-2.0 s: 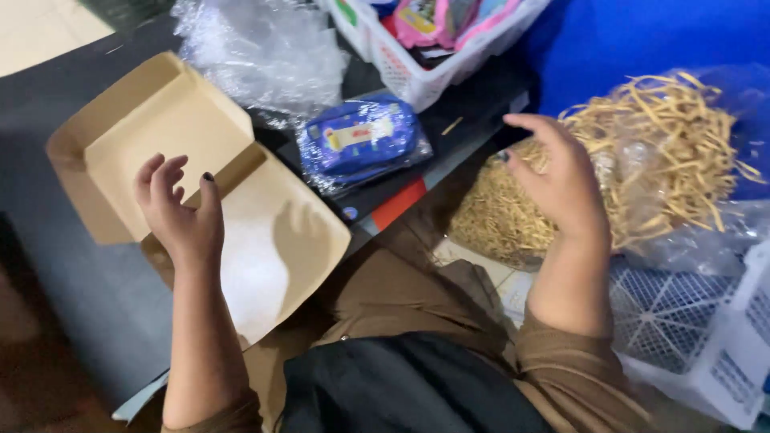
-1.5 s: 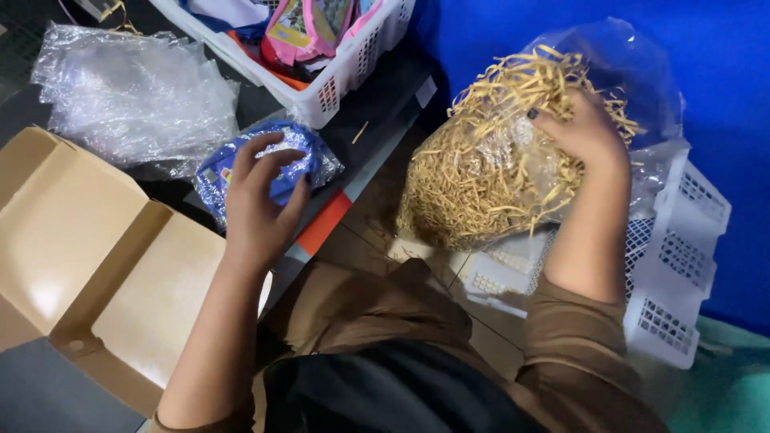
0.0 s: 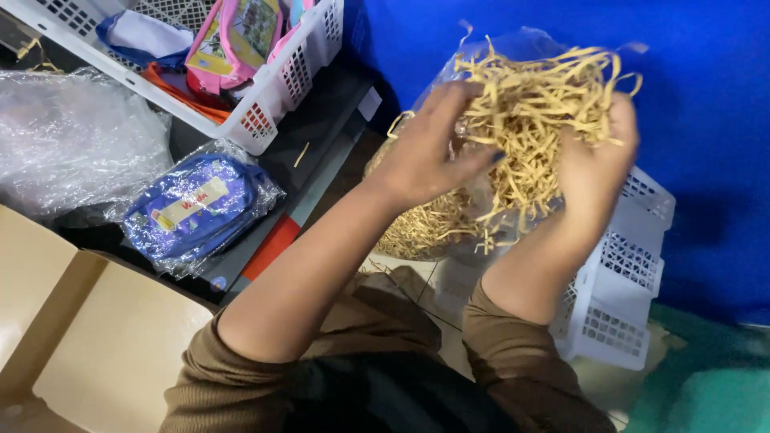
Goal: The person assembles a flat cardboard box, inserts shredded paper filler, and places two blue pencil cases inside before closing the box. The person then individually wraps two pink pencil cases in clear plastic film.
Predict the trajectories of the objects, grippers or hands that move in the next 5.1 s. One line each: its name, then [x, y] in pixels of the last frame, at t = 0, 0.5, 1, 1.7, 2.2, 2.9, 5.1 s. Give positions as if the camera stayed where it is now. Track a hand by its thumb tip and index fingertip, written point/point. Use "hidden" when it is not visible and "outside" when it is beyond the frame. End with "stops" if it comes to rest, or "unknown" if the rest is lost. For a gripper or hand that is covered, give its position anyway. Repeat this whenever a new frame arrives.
bunch of shredded paper filler: [541, 120] [540, 88] [504, 59] [98, 54] [48, 370] [67, 371] [72, 378]
left hand: [497, 154]/[486, 93] [531, 136]/[521, 59] [500, 73]/[482, 12] [265, 179]/[226, 98] [146, 424]/[108, 372] [106, 390]/[105, 377] [190, 320]/[146, 297]
right hand: [571, 125]/[584, 94] [489, 170]/[611, 81] [515, 119]/[556, 83] [514, 146]/[548, 106] [415, 150]/[410, 119] [174, 293]/[153, 294] unknown

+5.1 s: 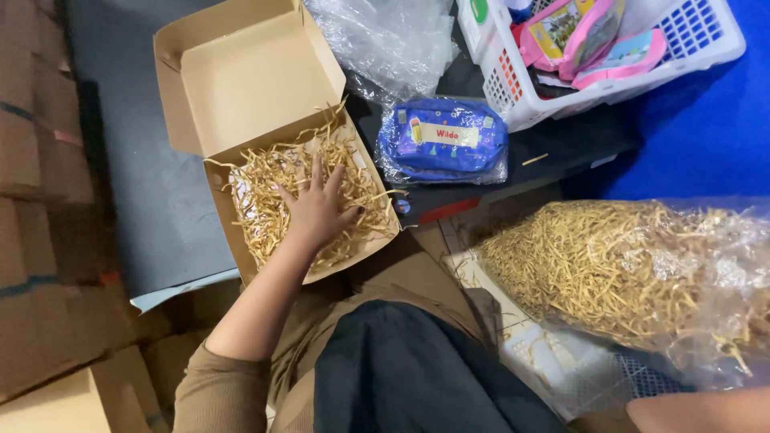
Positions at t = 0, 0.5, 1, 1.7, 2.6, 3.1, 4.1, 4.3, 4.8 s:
bunch of shredded paper filler: [307, 198] [288, 217] stops
blue pencil case labeled Wilda: [443, 136] [443, 136] [449, 121] [286, 170] [290, 175] [284, 173] [267, 165] stops
blue pencil case labeled Nico: hidden hidden hidden [438, 148] [438, 148] [442, 151] [297, 198] stops
left hand: [358, 212]/[342, 170] [294, 194]/[282, 171] [299, 224]/[282, 187] [308, 206]/[290, 168] [308, 203]/[291, 173] [293, 203]/[271, 172] [313, 228]/[298, 192] [314, 227]/[297, 192] [319, 230]/[296, 192]

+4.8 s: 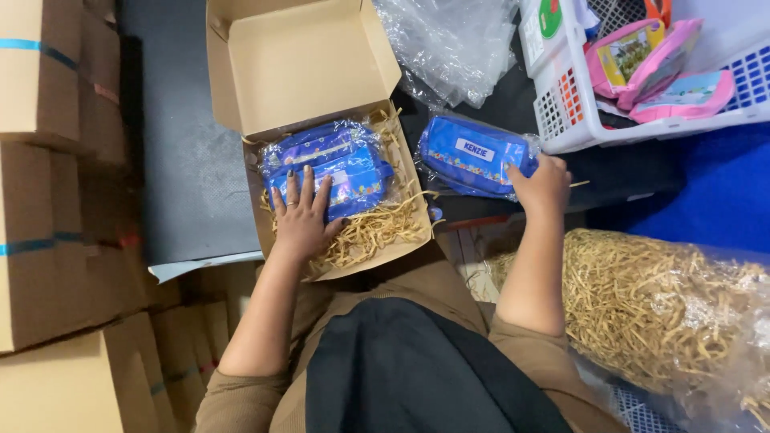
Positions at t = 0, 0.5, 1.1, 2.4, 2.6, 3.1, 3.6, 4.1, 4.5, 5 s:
blue pencil case labeled Nico: [331, 183] [315, 182] stops
blue pencil case labeled Kenzie: [476, 153] [476, 151] [346, 204] [337, 223] [325, 230] [310, 231] stops
blue pencil case labeled Ibu Uci: hidden hidden [486, 166] [472, 145] [399, 167] [378, 182] stops
left hand: [345, 221]/[328, 179] [400, 229]/[400, 187] [389, 272]/[394, 251] [369, 247]/[377, 207] [358, 247]/[367, 214] [370, 245]/[359, 200] [369, 245]/[358, 199] [366, 247]/[357, 201] [365, 249]/[356, 197] [218, 91]/[193, 81]
right hand: [512, 168]/[537, 156] [524, 167]/[547, 155] [403, 194]/[408, 172] [487, 125]/[494, 119] [411, 150]/[418, 133] [365, 208]/[352, 163] [375, 205]/[361, 170] [438, 213]/[435, 203] [413, 200]/[410, 197] [400, 78]/[402, 61]

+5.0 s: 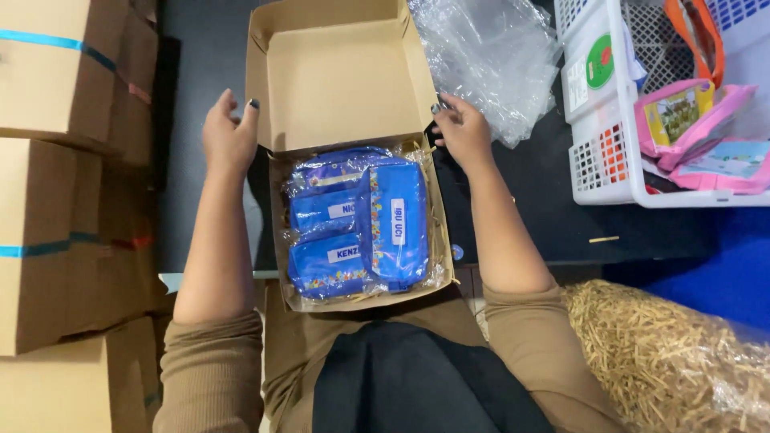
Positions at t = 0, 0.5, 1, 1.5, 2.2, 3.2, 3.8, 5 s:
brown cardboard box: [353, 156] [344, 131] [358, 200] [355, 203] [358, 192] [355, 182] [357, 181] [362, 182]
left hand: [252, 104]/[228, 91] [253, 126]/[243, 106] [253, 182]/[268, 166] [298, 227]/[282, 202] [313, 230]/[281, 197] [349, 268]/[316, 199] [346, 264]/[322, 199] [350, 266]/[323, 200]
right hand: [437, 114]/[442, 97] [438, 106]/[440, 98] [447, 157]/[432, 144] [430, 223]/[435, 187] [435, 224]/[445, 182] [409, 252]/[418, 200] [343, 251]/[341, 192] [385, 109]/[390, 103]

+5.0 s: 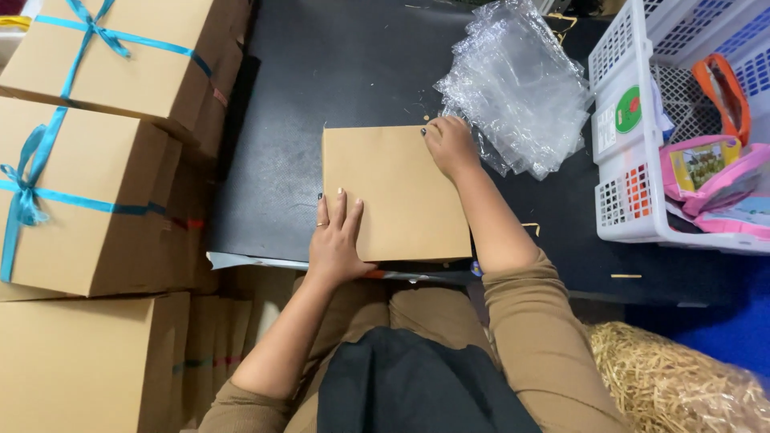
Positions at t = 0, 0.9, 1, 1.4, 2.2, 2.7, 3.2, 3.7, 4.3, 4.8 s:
brown cardboard box: [395, 192] [392, 190] [393, 190] [351, 202] outside [97, 335] stops
left hand: [374, 268]/[359, 203] [363, 235]/[318, 182] [336, 216]/[326, 202] [305, 250]/[277, 236] outside [49, 421]/outside [418, 234]/[430, 221] [460, 240]/[463, 202] stops
right hand: [424, 131]/[428, 127] [447, 232]/[468, 197] [448, 231]/[469, 198] [417, 239]/[433, 196] [346, 274]/[333, 256] [445, 226]/[443, 208] [615, 201]/[635, 186] [672, 191]/[666, 187] [712, 199]/[757, 172] [704, 217]/[753, 161]

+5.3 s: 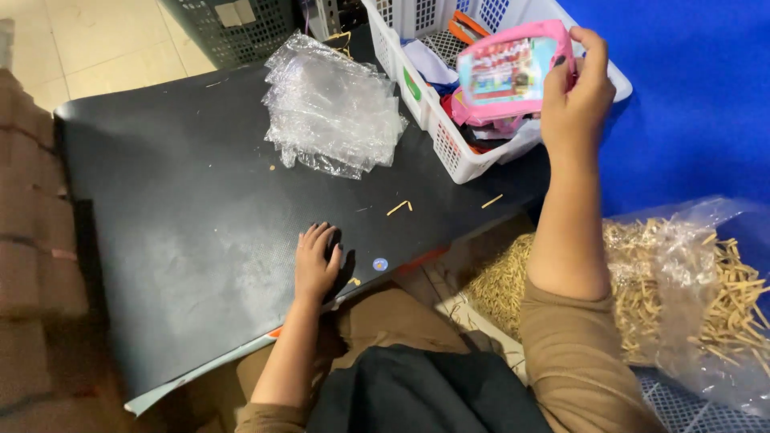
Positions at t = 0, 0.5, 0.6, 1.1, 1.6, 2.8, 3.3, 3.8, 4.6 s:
pink pencil case with light blue picture: [511, 72] [324, 219] [318, 230] [288, 246] [287, 245] [280, 250] [280, 250] [280, 250] [284, 245]
clear plastic sleeve: hidden hidden hidden hidden [337, 120] [290, 251] [305, 264] [316, 259] [187, 259]
left hand: [339, 246]/[335, 228] [294, 253]/[282, 243] [283, 252]/[273, 250] [277, 265]/[245, 260] [280, 268]/[262, 261] [244, 280]/[198, 279] [215, 281]/[220, 282] [282, 279]/[285, 262] [254, 283]/[239, 269]
right hand: [567, 65]/[571, 35] [376, 223]/[373, 209] [368, 233]/[364, 219] [356, 137]/[354, 107] [354, 147]/[357, 145] [351, 229]/[347, 222] [365, 218]/[360, 211] [337, 217]/[326, 188] [303, 294]/[283, 234]

